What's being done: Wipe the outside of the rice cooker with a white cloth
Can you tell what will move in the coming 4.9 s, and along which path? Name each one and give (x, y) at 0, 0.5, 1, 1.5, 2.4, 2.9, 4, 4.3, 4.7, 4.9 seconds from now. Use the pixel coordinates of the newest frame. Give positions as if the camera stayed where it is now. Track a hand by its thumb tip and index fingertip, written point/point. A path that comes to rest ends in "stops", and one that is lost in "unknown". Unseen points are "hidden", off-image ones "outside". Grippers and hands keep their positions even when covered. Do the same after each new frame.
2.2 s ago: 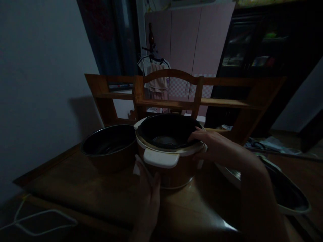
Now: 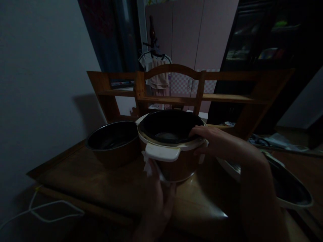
white cloth: (151, 167) (152, 174) (157, 170) (152, 174) (150, 166) (151, 166) (150, 166) (152, 166) (162, 173) (153, 170)
left hand: (170, 184)/(150, 163) (170, 194)/(157, 173) (175, 191)/(162, 170) (171, 187)/(155, 172) (169, 189)/(160, 169) (169, 182)/(153, 164) (171, 179)/(152, 162) (174, 180)/(156, 163) (183, 191)/(170, 172) (170, 182)/(156, 166)
right hand: (197, 150)/(189, 139) (198, 150)/(189, 139) (197, 151)/(189, 139) (197, 151)/(188, 139) (197, 151)/(187, 139) (196, 152)/(187, 138) (195, 154)/(185, 138) (194, 153)/(185, 137) (195, 152)/(186, 137) (189, 153)/(187, 140)

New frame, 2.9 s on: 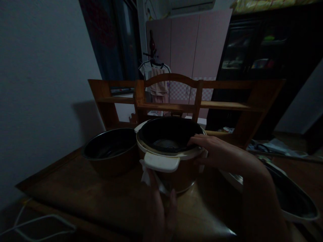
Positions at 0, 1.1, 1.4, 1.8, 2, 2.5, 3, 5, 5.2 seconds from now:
white cloth: (149, 177) (149, 176) (151, 176) (161, 184) (152, 181) (154, 179) (159, 187) (169, 202) (165, 200)
left hand: (169, 194)/(151, 174) (171, 190)/(150, 172) (174, 191)/(155, 173) (183, 204)/(170, 182) (169, 194)/(154, 176) (173, 200)/(163, 178) (178, 206)/(164, 186) (186, 218)/(162, 194) unknown
right hand: (196, 161)/(186, 146) (194, 163)/(185, 146) (194, 162)/(185, 145) (194, 161)/(185, 145) (189, 162)/(186, 148) stops

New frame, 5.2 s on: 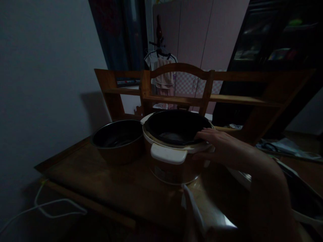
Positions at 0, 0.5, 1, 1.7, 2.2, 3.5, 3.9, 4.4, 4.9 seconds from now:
white cloth: (170, 190) (161, 184) (152, 178) (155, 175) (149, 170) (159, 170) (159, 170) (163, 173) hidden

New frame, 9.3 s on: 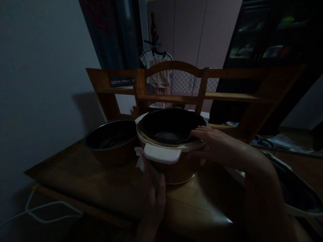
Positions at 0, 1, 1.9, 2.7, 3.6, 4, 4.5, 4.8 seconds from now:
white cloth: (143, 162) (143, 162) (151, 165) (157, 170) (160, 172) (160, 172) (157, 169) (164, 172)

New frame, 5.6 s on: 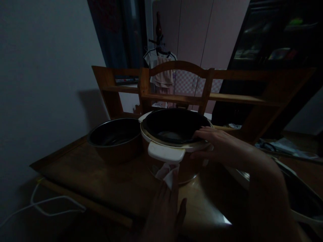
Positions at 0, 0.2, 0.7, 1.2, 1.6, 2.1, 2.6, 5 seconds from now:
white cloth: (167, 173) (161, 171) (149, 172) (154, 179) (159, 182) (164, 185) (166, 186) (145, 174)
left hand: (182, 200)/(174, 176) (174, 194)/(167, 171) (156, 178)/(144, 162) (165, 190)/(150, 170) (174, 194)/(155, 176) (180, 196)/(162, 181) (187, 203)/(168, 186) (171, 185)/(151, 169)

